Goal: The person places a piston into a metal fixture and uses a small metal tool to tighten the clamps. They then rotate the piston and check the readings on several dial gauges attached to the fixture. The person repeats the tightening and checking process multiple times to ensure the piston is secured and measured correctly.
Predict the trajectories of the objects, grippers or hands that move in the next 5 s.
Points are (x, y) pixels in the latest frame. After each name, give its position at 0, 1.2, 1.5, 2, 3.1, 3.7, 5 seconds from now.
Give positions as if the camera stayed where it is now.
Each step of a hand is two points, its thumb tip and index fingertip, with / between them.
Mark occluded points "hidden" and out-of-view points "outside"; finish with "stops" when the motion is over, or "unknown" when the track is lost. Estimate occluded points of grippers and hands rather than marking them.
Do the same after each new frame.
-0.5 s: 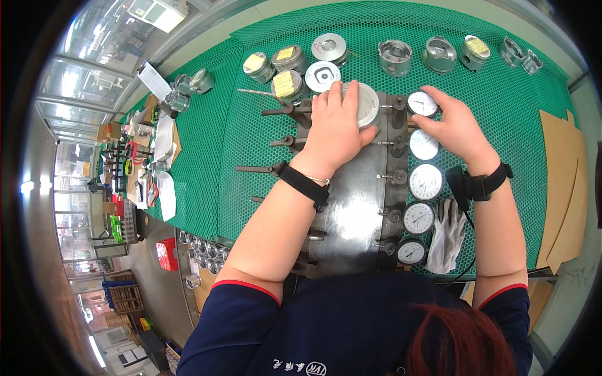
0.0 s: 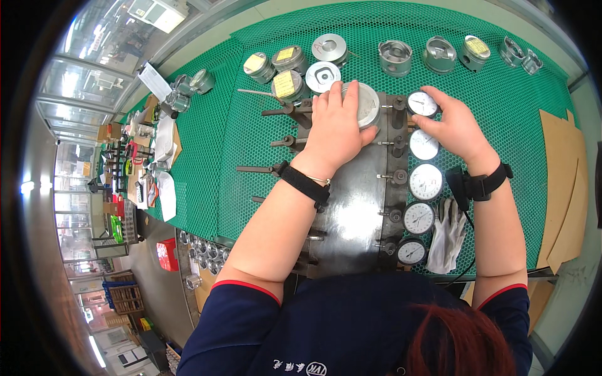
silver metal piston: (359, 105) (366, 67) (366, 68) (429, 85) (385, 79) (372, 73) (372, 73)
left hand: (368, 129)/(353, 82) (349, 93)/(331, 52) (353, 85)/(333, 55) (244, 63)/(240, 51) (203, 265)/(212, 261) (153, 240)/(159, 231) (214, 172)/(214, 159)
right hand: (415, 119)/(423, 90) (477, 204)/(493, 181) (478, 206)/(494, 182) (480, 202)/(494, 181) (403, 95)/(405, 95) (497, 125)/(489, 122) (430, 320)/(431, 308)

